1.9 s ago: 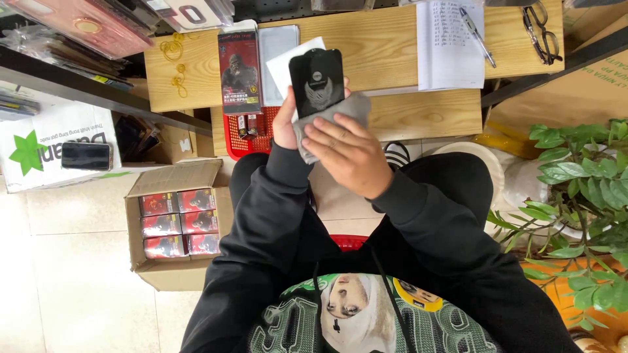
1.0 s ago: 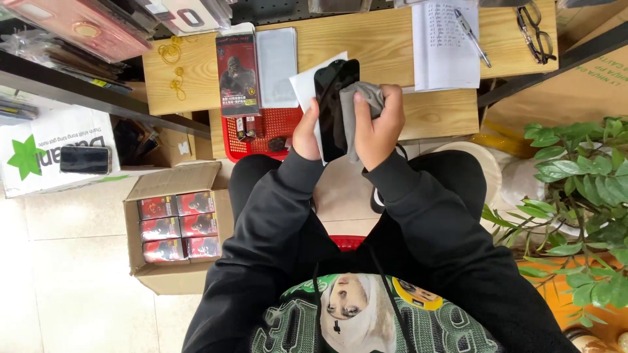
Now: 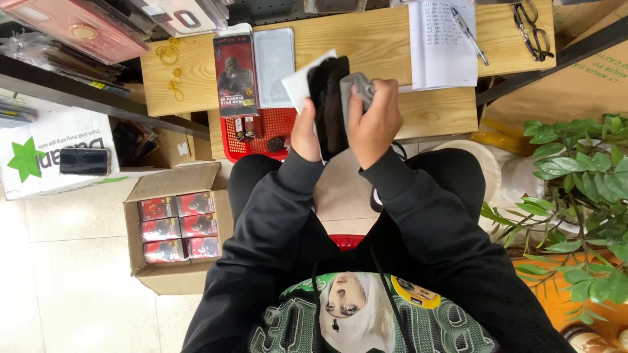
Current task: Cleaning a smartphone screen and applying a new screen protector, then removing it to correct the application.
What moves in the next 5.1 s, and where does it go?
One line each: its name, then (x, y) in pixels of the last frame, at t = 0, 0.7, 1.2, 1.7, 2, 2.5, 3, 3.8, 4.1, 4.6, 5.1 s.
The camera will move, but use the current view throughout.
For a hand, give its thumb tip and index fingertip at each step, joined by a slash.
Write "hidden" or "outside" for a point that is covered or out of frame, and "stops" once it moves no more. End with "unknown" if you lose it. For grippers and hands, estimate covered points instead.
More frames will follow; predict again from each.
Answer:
black screen protector with eagle print: (330, 104) (285, 85) (347, 118) (313, 84) (291, 85) (299, 95) (314, 101) (335, 110) (339, 108) (345, 114) (363, 136)
white paper sleeve: (296, 86) (241, 68) (330, 87) (276, 70) (246, 67) (255, 67) (271, 72) (297, 79) (301, 79) (315, 81) (339, 97)
gray cleaning cloth: (353, 94) (331, 141) (357, 77) (332, 117) (313, 137) (383, 86) (370, 67) (378, 52) stops
left hand: (308, 94)/(329, 79) (254, 80)/(288, 49) (335, 101)/(346, 88) (293, 91)/(326, 79) (261, 79)/(300, 55) (268, 83)/(312, 61) (280, 89)/(329, 70) (307, 85)/(350, 90) (312, 86)/(350, 87) (319, 88)/(365, 95) (342, 97)/(389, 124)
right hand: (356, 86)/(369, 85) (331, 126)/(343, 122) (362, 78)/(368, 73) (312, 146)/(303, 137) (309, 158)/(300, 156) (412, 59)/(402, 62) (380, 63)/(394, 33) (366, 87)/(357, 80) (367, 84)/(363, 78) (376, 90)/(370, 49) (401, 121)/(343, 84)

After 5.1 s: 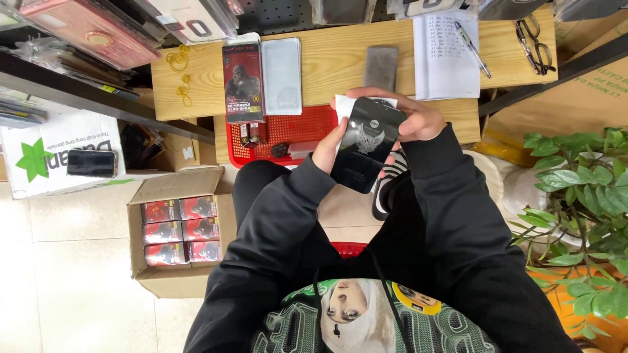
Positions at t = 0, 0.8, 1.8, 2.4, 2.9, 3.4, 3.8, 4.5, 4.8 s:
black screen protector with eagle print: (367, 144) (425, 95) (420, 113) (414, 105) (418, 98) (408, 103) (404, 112) (437, 102) (423, 112)
white paper sleeve: (343, 106) (352, 127) (337, 110) (333, 110) (331, 108) (331, 109) (331, 107) (353, 134) (358, 142)
left hand: (347, 106)/(392, 133) (338, 111)/(359, 113) (327, 100)/(338, 104) (327, 101)/(328, 116) (328, 99)/(322, 85) (323, 97)/(324, 86) (320, 97)/(322, 88) (352, 134)/(344, 136) (356, 146)/(349, 146)
right hand: (404, 131)/(348, 93) (485, 67)/(425, 37) (491, 81)/(432, 45) (469, 82)/(424, 37) (481, 65)/(444, 22) (471, 63)/(418, 30) (464, 74)/(412, 46) (510, 81)/(454, 42) (486, 85)/(427, 59)

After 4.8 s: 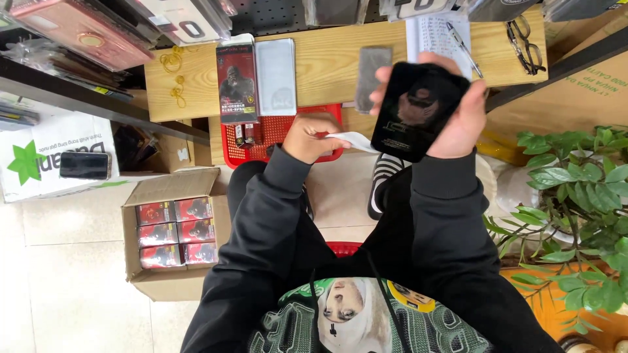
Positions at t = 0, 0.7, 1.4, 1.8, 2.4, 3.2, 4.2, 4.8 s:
black screen protector with eagle print: (417, 111) (403, 91) (340, 64) (336, 72) hidden hidden hidden hidden
white paper sleeve: (353, 141) (364, 155) (333, 120) (333, 114) (318, 98) (340, 95) (338, 89) (335, 88)
left hand: (351, 146)/(345, 145) (352, 130)/(350, 148) (305, 98)/(324, 106) (302, 100)/(321, 105) (286, 84)/(304, 81) (330, 104)/(304, 87) (309, 94)/(306, 85) (293, 88)/(297, 87)
right hand: (479, 83)/(421, 58) (457, 63)/(419, 27) (363, 99)/(363, 96) (361, 95)/(362, 96) (328, 123)/(332, 112) (343, 102)/(376, 86) (370, 92)/(372, 83) (355, 94)/(358, 77)

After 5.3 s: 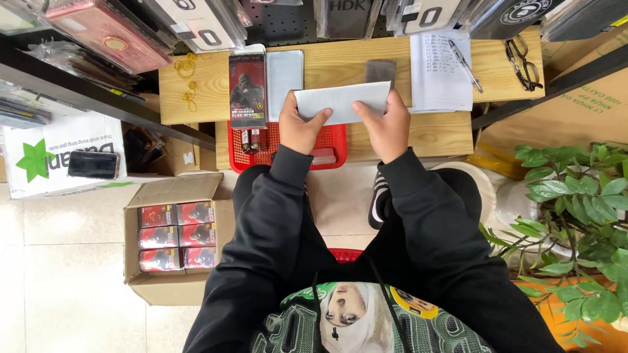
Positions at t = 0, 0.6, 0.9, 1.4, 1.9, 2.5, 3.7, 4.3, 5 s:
white paper sleeve: (341, 103) (343, 102) (342, 100) (337, 99) (330, 91) (331, 80) (340, 77) stops
white paper sleeve: (285, 76) (285, 76) (285, 76) (285, 76) (285, 76) (285, 76) (285, 94) (329, 111) (316, 132)
left hand: (330, 110)/(313, 99) (328, 107)/(310, 100) (315, 99)/(308, 90) (310, 104)/(301, 91) (300, 103)/(297, 91) (303, 108)/(305, 97) (295, 119)/(294, 125) (307, 119)/(310, 119) (295, 111)/(349, 117)
right hand: (355, 102)/(371, 100) (351, 102)/(375, 100) (363, 99)/(375, 102) (363, 100)/(368, 102) (340, 117)/(332, 104) (341, 114)/(338, 97) (348, 113)/(350, 106) (344, 131)/(342, 129) (328, 150)/(328, 154)

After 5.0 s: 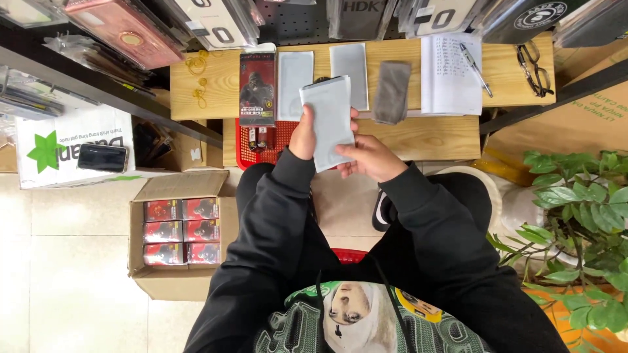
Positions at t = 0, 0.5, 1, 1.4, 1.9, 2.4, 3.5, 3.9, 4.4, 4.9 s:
white paper sleeve: (329, 124) (334, 134) (368, 163) (368, 166) (374, 179) (356, 192) (339, 183) (297, 85) (288, 81) (329, 183)
black screen protector with eagle print: (323, 79) (333, 83) (385, 118) (388, 108) (428, 100) (376, 133) (343, 137) (322, 120) (314, 118) (345, 145)
left hand: (305, 107)/(357, 115) (308, 105)/(361, 118) (359, 128)/(395, 154) (357, 128)/(399, 155) (369, 153)/(407, 171) (354, 121)/(396, 146) (322, 109)/(363, 114) (293, 95)/(341, 91) (282, 91)/(335, 91) (333, 115)/(363, 124)
right hand: (335, 147)/(335, 152) (367, 119)/(360, 116) (388, 112)/(390, 112) (411, 94)/(376, 80) (490, 62)/(446, 51) (411, 83)/(375, 78) (355, 140)/(351, 97) (329, 173)/(311, 138) (318, 193)/(301, 162) (366, 139)/(354, 98)

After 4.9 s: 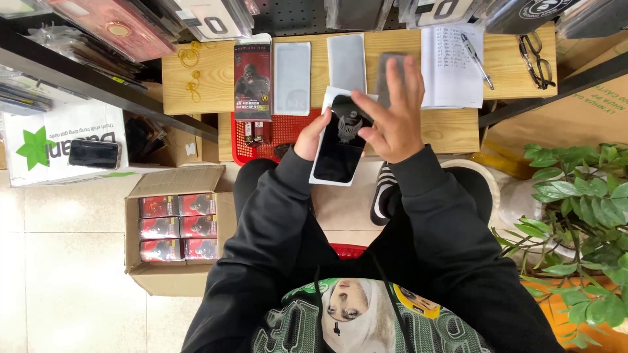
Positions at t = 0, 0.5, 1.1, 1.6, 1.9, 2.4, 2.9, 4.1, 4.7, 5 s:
white paper sleeve: (326, 178) (292, 74) (330, 180) (335, 180) (335, 178) (337, 179) (315, 74) (304, 146) (324, 123) (326, 125)
black screen protector with eagle print: (342, 139) (317, 111) (341, 138) (344, 137) (343, 135) (339, 130) (324, 125) (296, 100) stops
left hand: (330, 109)/(360, 117) (290, 84)/(335, 83) (328, 103)/(357, 100) (330, 107)/(357, 103) (324, 106)/(354, 99) (314, 98)/(355, 97) (305, 96)/(325, 87) (256, 80)/(276, 59) stops
right hand: (364, 133)/(351, 90) (312, 196)/(292, 164) (341, 144)/(326, 106) (347, 137)/(347, 89) (351, 127)/(349, 83) (362, 129)/(365, 78) (351, 170)/(333, 115) (331, 182)/(310, 144) (342, 171)/(323, 135) (339, 172)/(324, 136)

